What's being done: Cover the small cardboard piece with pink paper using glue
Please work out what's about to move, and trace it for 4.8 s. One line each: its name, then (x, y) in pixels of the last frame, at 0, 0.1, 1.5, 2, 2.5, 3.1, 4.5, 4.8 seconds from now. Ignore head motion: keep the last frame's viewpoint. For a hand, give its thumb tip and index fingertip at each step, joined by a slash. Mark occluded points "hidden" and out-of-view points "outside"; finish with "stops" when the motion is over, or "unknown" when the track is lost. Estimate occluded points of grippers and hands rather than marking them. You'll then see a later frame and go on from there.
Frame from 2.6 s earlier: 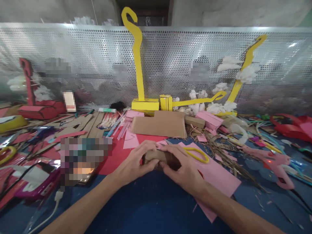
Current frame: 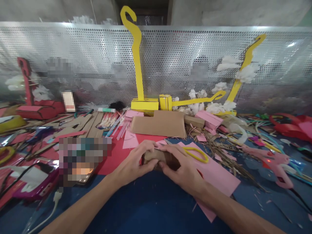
small cardboard box with pink side: (161, 158) (161, 158) (157, 153) (148, 139) (156, 138) (146, 134) stops
large red and yellow scissors: (192, 153) (192, 153) (192, 153) (181, 157) (183, 158) (185, 146) (183, 148) (182, 147)
large pink paper sheet: (214, 177) (214, 177) (214, 177) (214, 177) (214, 177) (196, 175) (193, 178) (192, 180)
left hand: (152, 160)/(155, 154) (152, 160)/(153, 155) (149, 148)/(150, 142) (143, 145)/(143, 135) (150, 150)/(158, 143) (156, 148)/(159, 142) (152, 144)/(151, 150) (159, 145)/(160, 146)
right hand: (163, 163)/(161, 151) (164, 162)/(161, 150) (166, 157)/(161, 144) (186, 155)/(182, 148) (192, 164)/(184, 154) (188, 150)/(192, 147) (184, 151)/(189, 143) (181, 152)/(185, 145)

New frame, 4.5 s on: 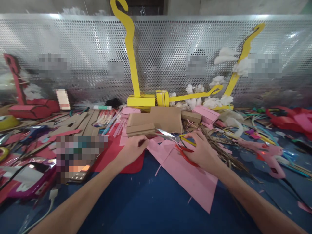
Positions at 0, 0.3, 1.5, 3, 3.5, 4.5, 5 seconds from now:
large red and yellow scissors: (179, 143) (178, 142) (124, 155) (122, 174) (118, 184) stops
thin pink paper strip: (162, 163) (162, 163) (162, 163) (162, 163) (162, 163) (176, 132) hidden
left hand: (148, 140)/(148, 146) (154, 141)/(156, 142) (137, 136)/(126, 148) (138, 148)/(131, 154) (143, 141)/(139, 144) (150, 144)/(149, 147) (150, 153)/(154, 151)
right hand: (180, 146)/(185, 138) (177, 147)/(182, 140) (185, 146)/(182, 142) (175, 156)/(168, 149) (176, 155)/(176, 159) (189, 137)/(187, 137) (167, 173)/(157, 158)

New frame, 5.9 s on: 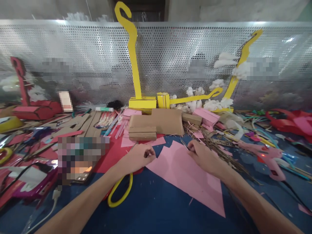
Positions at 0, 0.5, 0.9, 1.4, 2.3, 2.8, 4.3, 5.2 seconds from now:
large pink paper sheet: (188, 174) (189, 175) (174, 133) (172, 133) (164, 132) (168, 134) stops
small dark snips: (187, 146) (184, 154) (203, 141) (180, 145) (170, 159) (166, 161) stops
left hand: (154, 157)/(154, 160) (155, 159)/(152, 163) (151, 141)/(152, 146) (154, 155)/(156, 152) (149, 130)/(143, 139) (153, 133)/(148, 143) (153, 133)/(151, 142) (152, 132)/(152, 139)
right hand: (190, 150)/(189, 149) (189, 152)/(190, 155) (207, 150)/(200, 149) (181, 147)/(188, 158) (175, 162)/(169, 161) (172, 164)/(165, 153) (174, 166)/(164, 155) (172, 166)/(162, 156)

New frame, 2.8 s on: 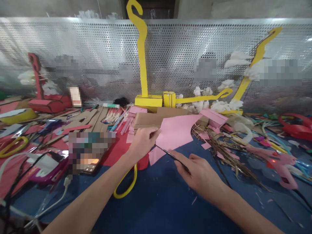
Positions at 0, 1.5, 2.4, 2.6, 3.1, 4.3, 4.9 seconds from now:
small dark snips: (173, 158) (174, 160) (173, 160) (173, 160) (171, 161) (169, 163) (174, 165)
small pink paper offcut: hidden hidden hidden hidden hidden (151, 153) (151, 169)
right hand: (177, 163)/(170, 151) (179, 165)/(169, 153) (177, 164)/(167, 154) (178, 166)/(168, 156) (176, 167)/(166, 155) (175, 168)/(165, 159) (179, 168)/(168, 159)

